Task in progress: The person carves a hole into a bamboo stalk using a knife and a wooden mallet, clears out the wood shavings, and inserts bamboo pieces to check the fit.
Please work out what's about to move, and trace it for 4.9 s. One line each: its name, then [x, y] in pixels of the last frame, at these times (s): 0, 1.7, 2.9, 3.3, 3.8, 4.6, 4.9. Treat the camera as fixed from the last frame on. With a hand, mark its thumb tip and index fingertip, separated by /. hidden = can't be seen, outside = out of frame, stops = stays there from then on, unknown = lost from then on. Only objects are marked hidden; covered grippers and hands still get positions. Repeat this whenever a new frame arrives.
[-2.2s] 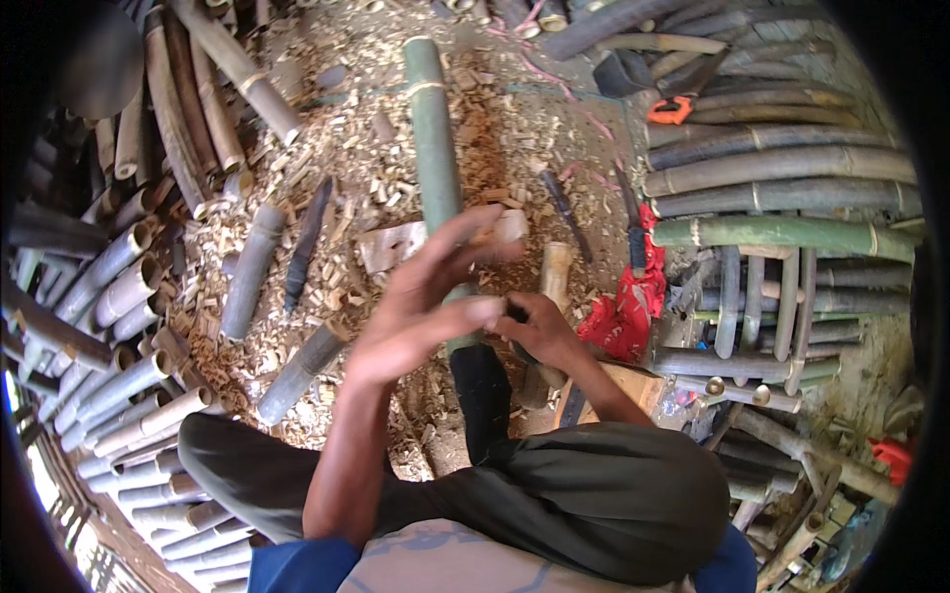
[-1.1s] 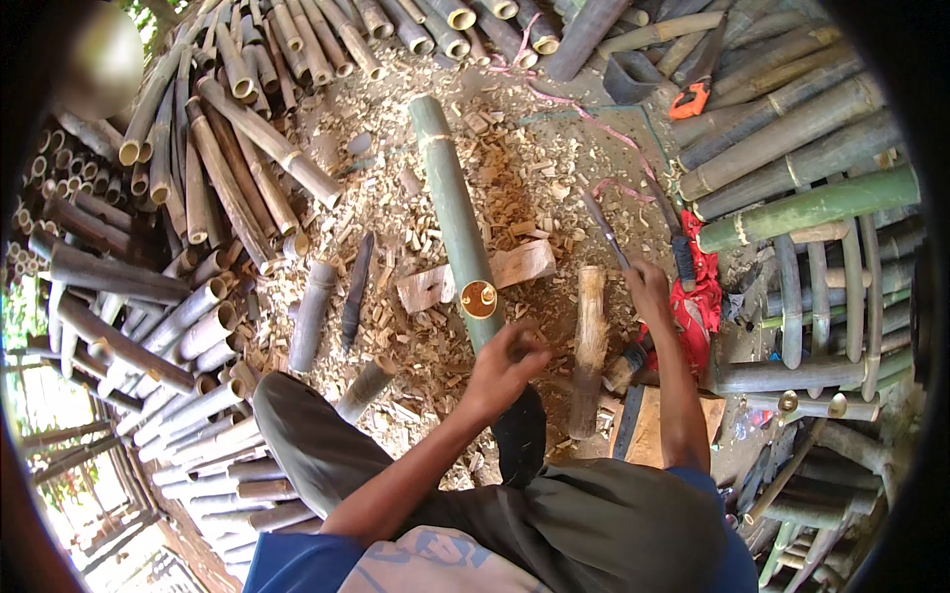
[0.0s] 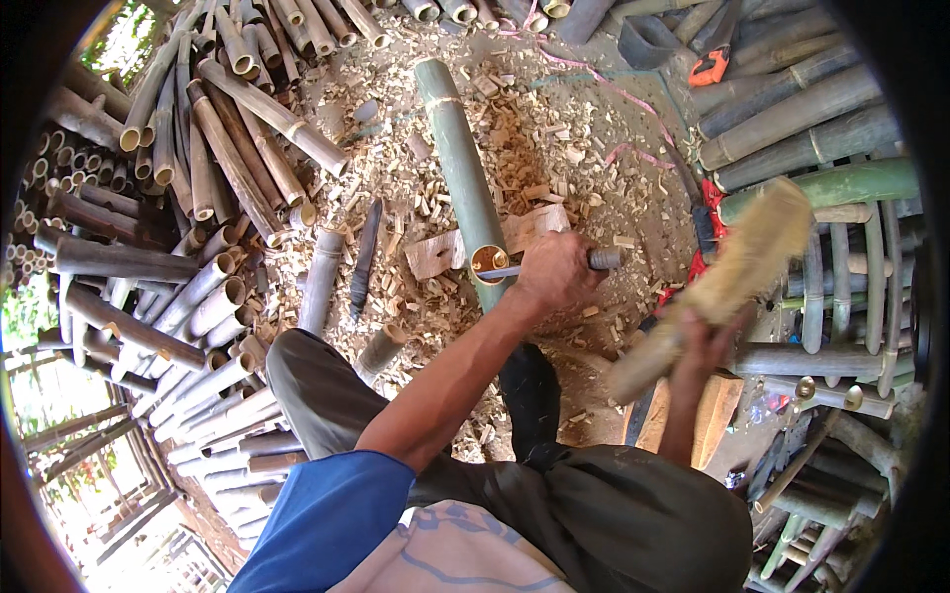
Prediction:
metal chisel: [549, 265] [523, 246] [533, 219] [540, 224] [523, 218] [514, 234] [514, 234]
frayed wooden mallet: [715, 289] [579, 271] [632, 268] [670, 240] [654, 156] [576, 210] [572, 220]
left hand: [596, 274]/[586, 265] [576, 270]/[573, 265] [595, 229]/[586, 234] [585, 234]/[583, 237] [571, 222]/[564, 224] outside [116, 522]/[83, 458]
right hand: [668, 317]/[709, 274] [205, 458]/[130, 246] [619, 309]/[638, 285] [651, 291]/[667, 266] [621, 250]/[654, 195] [599, 308]/[645, 229] [603, 314]/[644, 240]

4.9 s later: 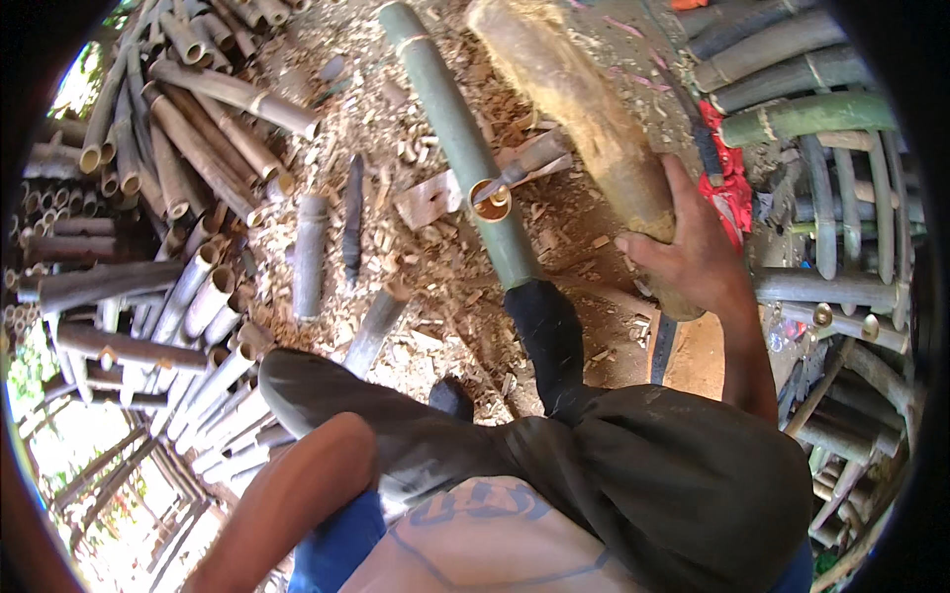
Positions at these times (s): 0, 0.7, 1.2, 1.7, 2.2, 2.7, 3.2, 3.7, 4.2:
metal chisel: [521, 166] [451, 166] [415, 197] [411, 200] [420, 209] [431, 219] [459, 217] [446, 218] hidden
frayed wooden mallet: [597, 133] [588, 106] [325, 144] [313, 162] [354, 211] [345, 173] [336, 208] [314, 168] [372, 222]
left hand: [123, 558]/[70, 494] [491, 149]/[490, 148] [412, 175]/[412, 160] [397, 171]/[400, 163] [442, 168]/[437, 159] [444, 194]/[454, 190] [480, 197]/[473, 185] [462, 187]/[478, 186] [446, 181]/[450, 164]
right hand: [632, 241]/[668, 161] [668, 239]/[681, 141] [502, 189]/[444, 59] [484, 193]/[421, 65] [526, 173]/[412, 126] [533, 187]/[447, 92] [542, 207]/[452, 114] [573, 216]/[479, 57] [553, 212]/[460, 131]

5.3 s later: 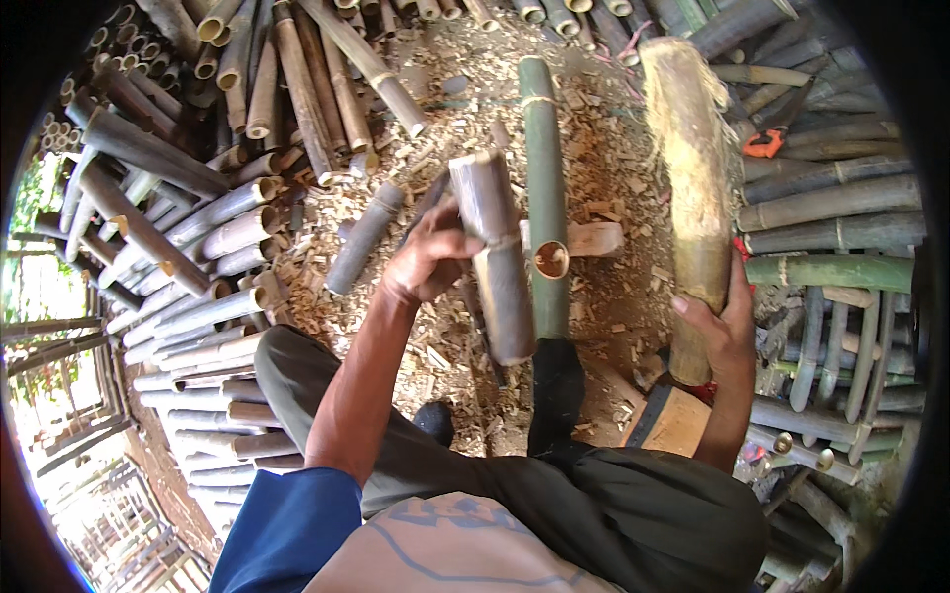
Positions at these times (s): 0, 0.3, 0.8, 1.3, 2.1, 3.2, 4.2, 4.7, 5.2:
metal chisel: [484, 329] [484, 329] [484, 329] [484, 329] [484, 329] [370, 214] [366, 231] stops
frayed wooden mallet: [695, 200] [688, 192] [612, 189] [631, 181] [691, 268] [675, 228] stops
short gray-brown bamboo tube: [494, 255] [578, 224] [587, 256] [586, 251] [579, 260] [579, 260] [518, 260] [521, 259] [506, 253]
short gray bamboo tube: [364, 239] [364, 239] [364, 239] [364, 239] [362, 229] [304, 275] stops
broad curved machete: hidden hidden hidden hidden hidden [597, 332] [596, 307] [600, 308] [693, 339]
left hand: [485, 246]/[498, 190] [596, 254]/[617, 210] [568, 311]/[609, 269] [579, 299]/[627, 253] [360, 258]/[330, 236] [399, 227]/[377, 202] [524, 286]/[518, 231] [528, 283]/[518, 227] [518, 283]/[509, 228]
right hand: [682, 298]/[710, 232] [673, 304]/[703, 229] [647, 328]/[694, 249] [644, 319]/[686, 235] [679, 277]/[698, 267] [605, 352]/[616, 341] [597, 309]/[592, 310] [595, 307]/[588, 310] [675, 335]/[707, 339]

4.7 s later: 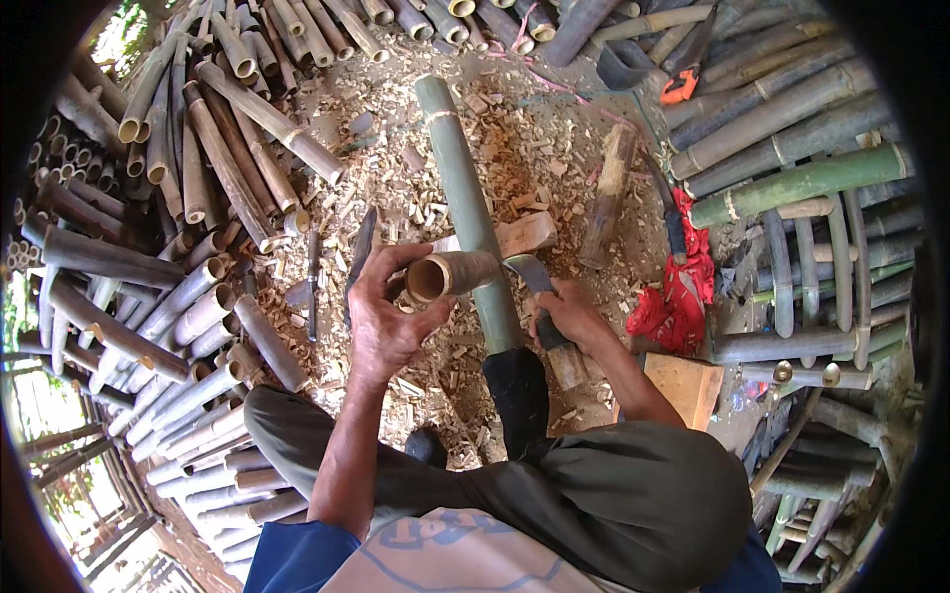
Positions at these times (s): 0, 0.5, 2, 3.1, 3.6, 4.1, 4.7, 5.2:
green bamboo stalk with a carved hole: [469, 212] [469, 212] [510, 289] [516, 293] stops
short gray-brown bamboo tube: [453, 273] [436, 272] [458, 394] [467, 411] [470, 406] [472, 405] [464, 413] [453, 413]
black pointed carving knife: [361, 252] [361, 252] [361, 252] [361, 252] [361, 252] [361, 252] [361, 252] [356, 278]
broad curved machete: [540, 296] [656, 295] [655, 308] stops
left hand: [449, 298]/[425, 250] [439, 301]/[418, 253] [446, 285]/[431, 238] [419, 446]/[420, 407] [430, 441]/[431, 418] [430, 436]/[432, 417] [429, 437]/[432, 414] [365, 305]/[348, 294]
right hand: [538, 297]/[533, 301] [635, 297]/[669, 290] [517, 428]/[545, 388] [531, 424]/[551, 390] [534, 416]/[550, 384] [537, 404]/[551, 376] [548, 397]/[553, 375] [543, 337]/[545, 317]

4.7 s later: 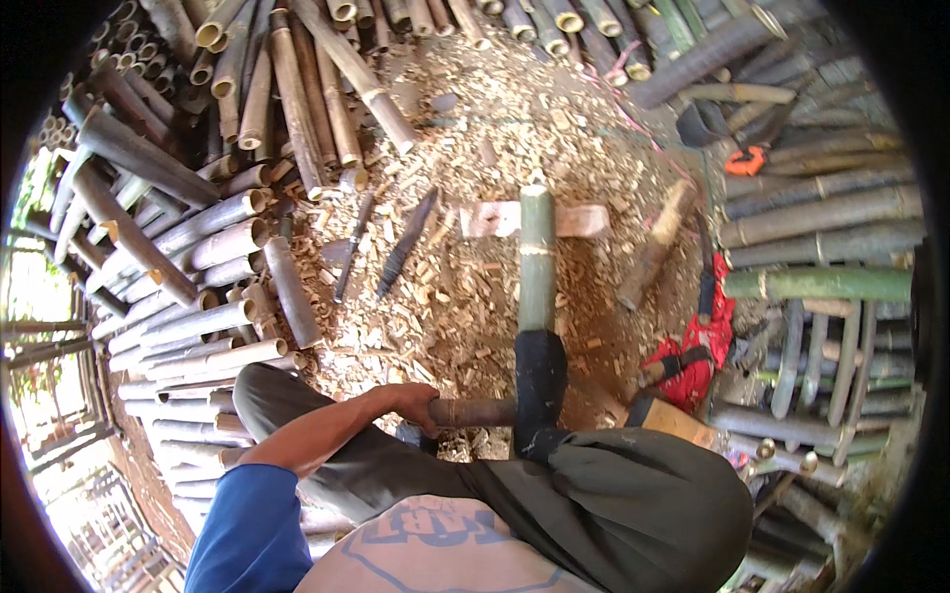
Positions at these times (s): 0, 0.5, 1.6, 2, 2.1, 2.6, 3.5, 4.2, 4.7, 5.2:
black pointed carving knife: [407, 242] [404, 250] [590, 251] [584, 248] [586, 237] [585, 248] stops
long slim tan bamboo pole: [297, 104] [297, 104] [307, 87] [306, 97] [367, 81] [685, 133] [661, 176] [699, 201] [708, 219] [708, 221]
long thick gray-tan bamboo pole: [358, 71] [358, 71] [358, 71] [358, 71] [358, 71] [358, 71] [303, 62] [289, 54] stops
long reddish-brown bamboo pole: [318, 98] [318, 98] [318, 98] [318, 98] [318, 98] [318, 98] hidden [319, 64] [301, 59] [308, 72]
left hand: [428, 426]/[436, 404] [403, 279]/[389, 264] [345, 176]/[312, 173] [378, 184]/[378, 186] [450, 225]/[432, 209] [391, 161]/[375, 165] [346, 133]/[330, 143] [333, 145]/[309, 146] [317, 151]/[291, 146] [362, 144]/[331, 127]
right hand: [553, 419]/[563, 400] [571, 362]/[577, 344] [599, 295]/[606, 248] [591, 284]/[609, 241] [570, 256]/[596, 212] [676, 265]/[705, 241] [678, 296]/[697, 271] [697, 317]/[726, 288] [698, 337]/[729, 317] [700, 341]/[732, 316]

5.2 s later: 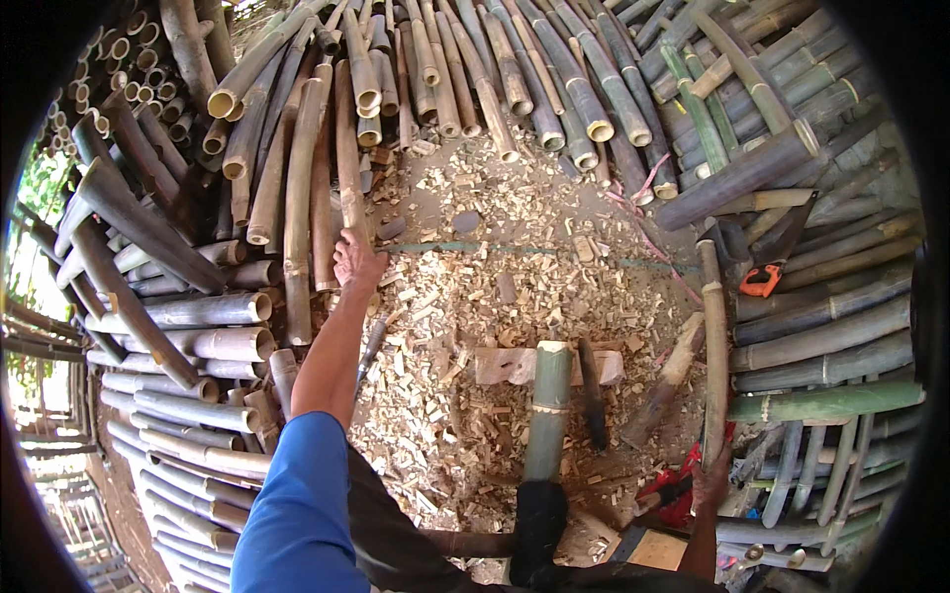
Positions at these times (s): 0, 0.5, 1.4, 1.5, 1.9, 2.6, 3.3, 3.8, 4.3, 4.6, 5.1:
long slim tan bamboo pole: [715, 353] [715, 361] [710, 384] stops
long thick gray-tan bamboo pole: [300, 208] [303, 193] [490, 403] [519, 384] [489, 434] hidden [270, 459] [295, 430] [331, 422] [347, 423] [371, 401]
left hand: [372, 255]/[341, 232] [313, 273]/[281, 266] [488, 422]/[489, 362] [514, 446]/[509, 380] [488, 390]/[481, 351] [299, 324]/[302, 299] [360, 348]/[355, 318] [382, 346]/[372, 309] [400, 344]/[394, 309] [415, 361]/[404, 315] [440, 351]/[419, 325]
right hand: [696, 463]/[730, 438] [693, 471]/[722, 453] [565, 467]/[569, 436] [527, 486]/[534, 434] [485, 503]/[498, 451] [521, 460]/[513, 445] [533, 455]/[524, 440] [529, 481]/[537, 473] stops

